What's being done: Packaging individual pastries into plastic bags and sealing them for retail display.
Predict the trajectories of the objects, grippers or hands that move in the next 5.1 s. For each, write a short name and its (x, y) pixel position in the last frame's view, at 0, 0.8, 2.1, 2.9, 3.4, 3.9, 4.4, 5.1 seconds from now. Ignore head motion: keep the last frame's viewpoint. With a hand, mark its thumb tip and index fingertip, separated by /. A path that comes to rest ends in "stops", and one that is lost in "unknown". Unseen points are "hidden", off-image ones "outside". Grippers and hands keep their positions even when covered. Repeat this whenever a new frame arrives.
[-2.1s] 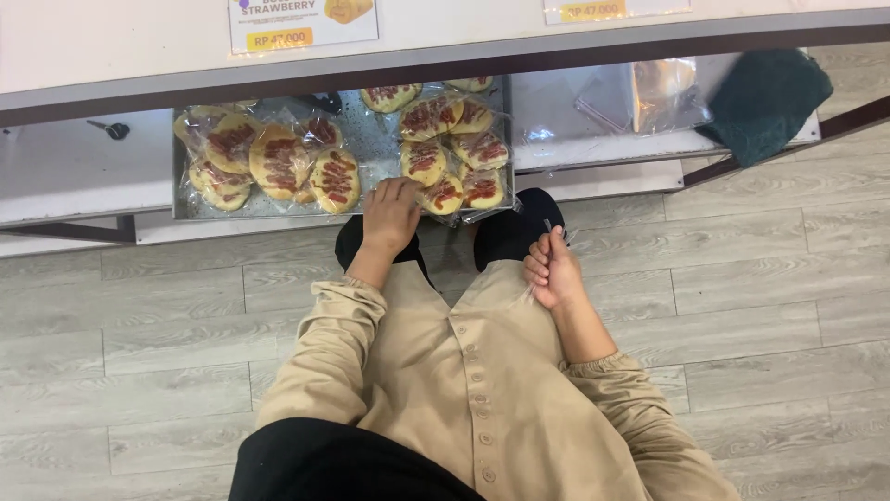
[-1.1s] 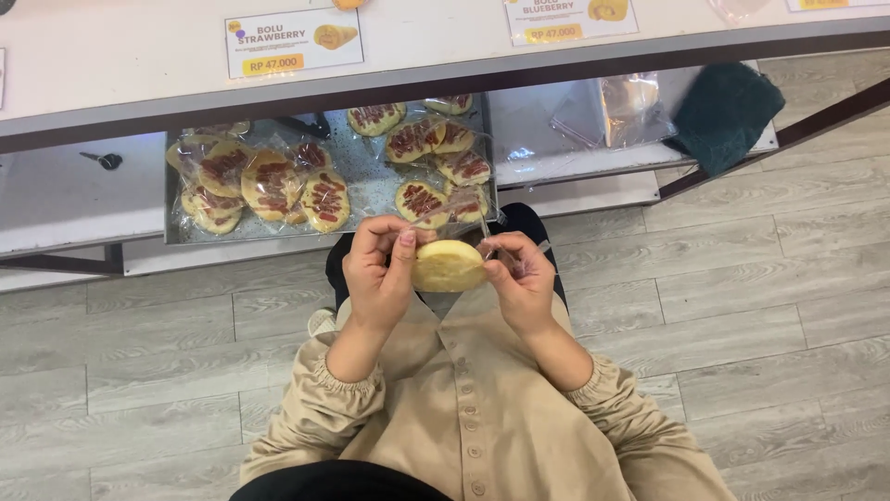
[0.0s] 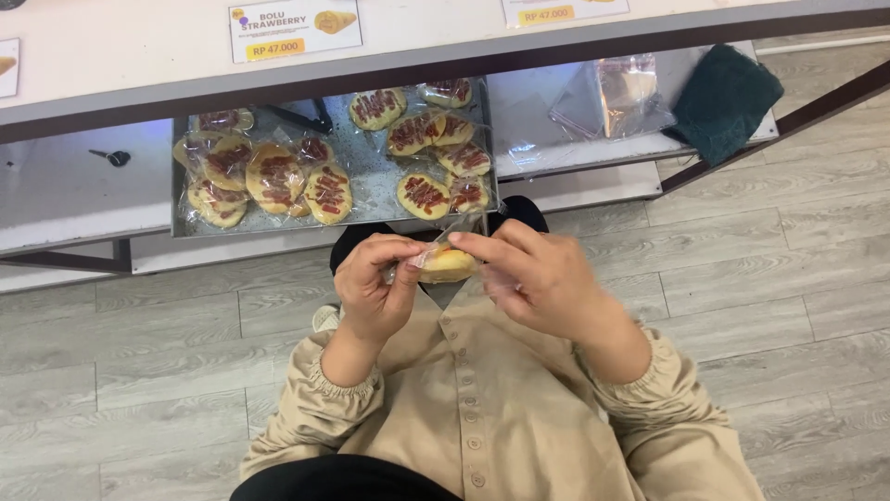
bagged oval pastry with red topping: (446, 263) (438, 267) (448, 264) (475, 254) (468, 252) (467, 238) (479, 248) (490, 259)
bunch of thin clear plastic strips: (509, 274) (556, 271) (591, 195) (505, 288) (518, 277) (572, 253) (583, 266) (586, 297)
left hand: (416, 250)/(415, 247) (393, 233)/(398, 230) (422, 255)/(425, 249) (460, 218)/(456, 190) (437, 208)/(450, 212) (413, 224)/(423, 222) (406, 244)/(397, 242) (410, 263)/(419, 257)
right hand: (489, 260)/(467, 243) (494, 254)/(500, 239) (585, 177)/(590, 177) (513, 212)/(448, 227) (573, 243)/(501, 222) (534, 226)/(522, 221) (539, 236)/(525, 229) (549, 250)/(531, 262)

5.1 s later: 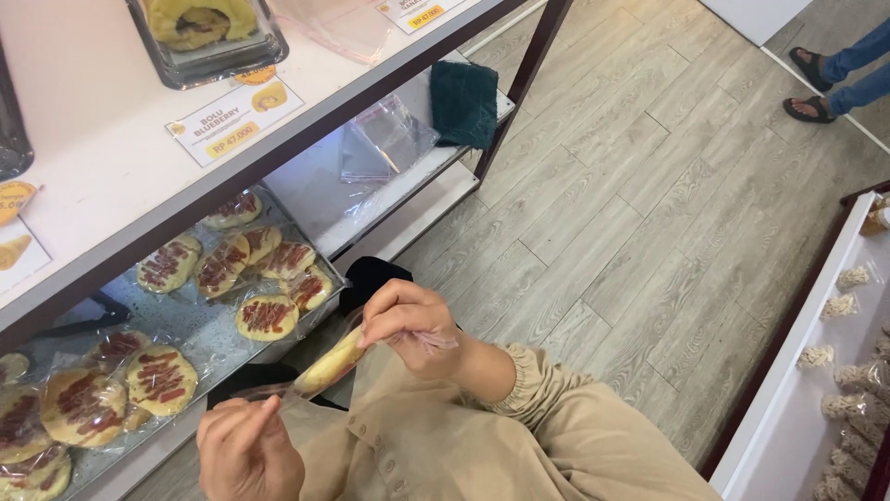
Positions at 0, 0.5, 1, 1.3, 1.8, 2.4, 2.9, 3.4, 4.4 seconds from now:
bagged oval pastry with red topping: (331, 362) (317, 363) (312, 355) (313, 349) (170, 356) (169, 341) stops
bagged oval pastry with red topping: (266, 317) (266, 317) (266, 317) (266, 317) (266, 317) (266, 317) (266, 317) (266, 317) (299, 396)
bunch of thin clear plastic strips: (426, 340) (399, 334) (367, 332) (383, 288) (408, 277) (398, 281) (389, 293) (418, 267) (322, 379)
left hand: (269, 409)/(273, 398) (260, 400)/(249, 389) (251, 390)/(254, 384) (269, 354)/(267, 350) (131, 373)/(95, 368) (366, 333)/(383, 343) (364, 330)/(372, 337) (296, 340)/(288, 333) (291, 374)/(280, 365)
right hand: (373, 321)/(362, 343) (355, 335)/(342, 324) (348, 320)/(340, 322) (349, 284)/(347, 286) (401, 235)/(396, 265) (405, 230)/(397, 266) (372, 282)/(373, 304) (401, 264)/(396, 275) (289, 364)/(276, 364)

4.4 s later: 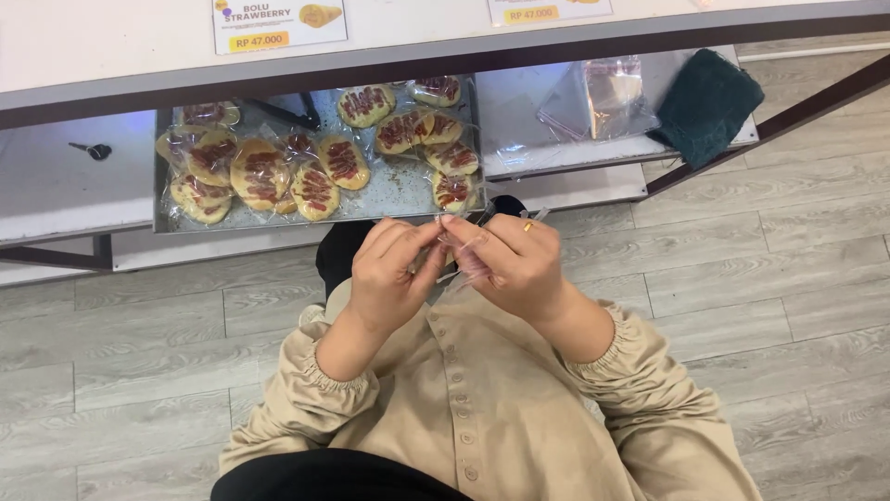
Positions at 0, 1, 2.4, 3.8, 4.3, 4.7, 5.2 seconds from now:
bagged oval pastry with red topping: (439, 262) (452, 253) (441, 244) (459, 251) (450, 246) (454, 255) (456, 252)
bunch of thin clear plastic strips: (473, 260) (465, 230) (625, 175) (556, 250) (551, 244) (559, 251) (540, 257)
left hand: (443, 240)/(444, 227) (445, 244)/(446, 233) (415, 229)/(415, 230) (415, 234)/(424, 230) (399, 241)/(405, 236) (394, 246)/(381, 246) (411, 249)/(409, 233)
right hand: (455, 230)/(448, 223) (450, 215)/(461, 214) (617, 170)/(617, 172) (515, 234)/(517, 232) (512, 230)/(511, 229) (516, 227)/(534, 235) (497, 240)/(503, 223)

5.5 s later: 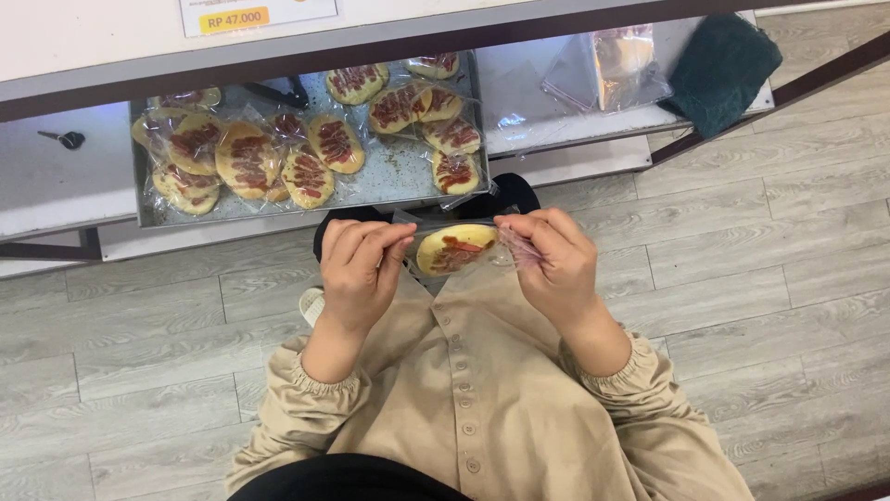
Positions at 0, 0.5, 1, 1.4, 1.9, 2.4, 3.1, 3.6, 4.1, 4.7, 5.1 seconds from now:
bagged oval pastry with red topping: (455, 249) (400, 183) (327, 166) stops
bagged round pastry with red topping: (455, 173) (455, 173) (455, 173) (465, 193) (486, 247) (506, 264) (544, 287) (499, 275) (456, 299) (464, 312) (469, 308)
bunch of thin clear plastic strips: (521, 249) (533, 220) (538, 220) (534, 221) (521, 240) (596, 246) (638, 262) (623, 253) (567, 321) (526, 282) (515, 258)
left hand: (408, 232)/(411, 226) (383, 176)/(381, 175) (422, 208)/(429, 185) (447, 173)/(443, 169) (451, 198)/(453, 177) (451, 200)/(461, 190) (472, 217)/(480, 204) (438, 218)/(446, 215) (460, 227)/(464, 220) (481, 245)/(491, 236) (490, 251)/(503, 245)
right hand: (502, 229)/(499, 222) (521, 217)/(504, 226) (528, 210)/(519, 231) (522, 217)/(512, 229) (479, 246)/(473, 233) (543, 238)/(540, 213) (584, 233)/(586, 237) (579, 225)/(576, 230) (491, 298)/(495, 294) (488, 241)/(496, 231) (522, 226)/(516, 229)

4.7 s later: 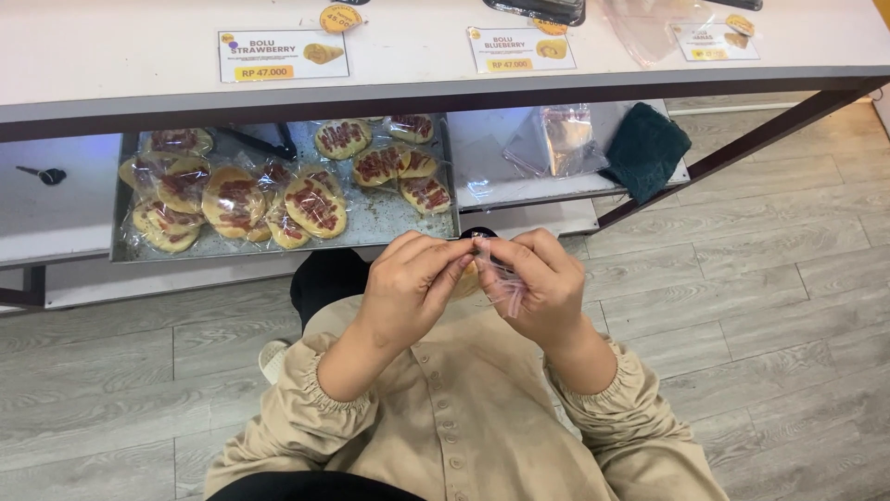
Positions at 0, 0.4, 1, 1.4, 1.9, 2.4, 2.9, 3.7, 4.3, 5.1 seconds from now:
bagged round pastry with red topping: (466, 276) (463, 284) (475, 277) (492, 265) (464, 254) (477, 249) (461, 269) (466, 262) (475, 256) (479, 272)
bunch of thin clear plastic strips: (505, 287) (493, 273) (499, 281) (627, 207) (567, 234) (513, 266) (508, 277) (560, 275) (575, 270) (574, 298)
left hand: (466, 255)/(475, 248) (474, 263)/(484, 258) (476, 255)/(482, 251) (466, 254)/(472, 252) (448, 233)/(455, 233) (482, 253)/(475, 208) (430, 224)/(441, 224) (413, 243)/(420, 241) (425, 247)/(425, 246) (422, 262)/(440, 251)
right hand: (472, 253)/(479, 244) (499, 246)/(493, 248) (487, 250)/(489, 251) (588, 223)/(593, 228) (573, 219)/(573, 223) (492, 246)/(460, 242) (540, 256)/(473, 250) (518, 249)/(520, 249) (541, 247)/(546, 252) (547, 260)/(525, 256)

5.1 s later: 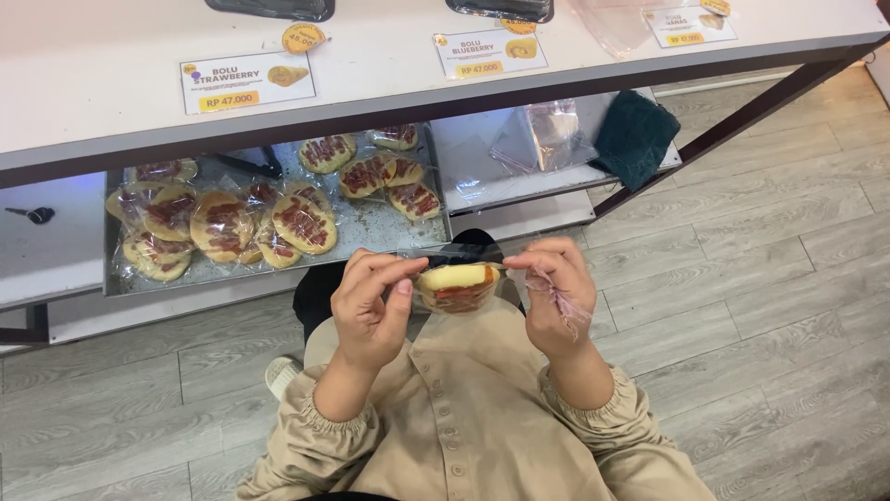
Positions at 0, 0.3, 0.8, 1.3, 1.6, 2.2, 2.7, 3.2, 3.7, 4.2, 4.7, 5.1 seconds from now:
bagged round pastry with red topping: (458, 285) (456, 276) (456, 277) (441, 277) (407, 258) (327, 217) (342, 227) stops
bagged long oval pastry with red topping: (366, 175) (366, 175) (366, 175) (366, 175) (366, 175) (366, 175) (350, 174) (432, 258) (419, 266) (414, 293) (431, 295) (436, 258)
bunch of thin clear plastic strips: (562, 299) (556, 303) (518, 281) (482, 236) (502, 252) (487, 248) (486, 257) (487, 253) (527, 285) (440, 270) (570, 197) (486, 266)
left hand: (406, 276)/(422, 263) (417, 272)/(416, 261) (417, 257)/(416, 247) (423, 260)/(415, 267) (369, 241)/(375, 243) (369, 219)/(363, 196) (359, 183)/(358, 176) (373, 237)/(380, 233) (406, 255)/(404, 240) (422, 279)/(421, 261) (402, 285)/(403, 278) (491, 295)/(494, 274)
right hand: (531, 263)/(510, 261) (511, 264)/(508, 252) (511, 251)/(498, 244) (478, 246)/(484, 251) (485, 249)/(476, 248) (480, 248)/(469, 249) (472, 259)/(463, 256) (459, 260)/(444, 241) (472, 267)/(478, 255) (429, 243)/(433, 245) (566, 191)/(567, 191) (474, 245)/(435, 238)

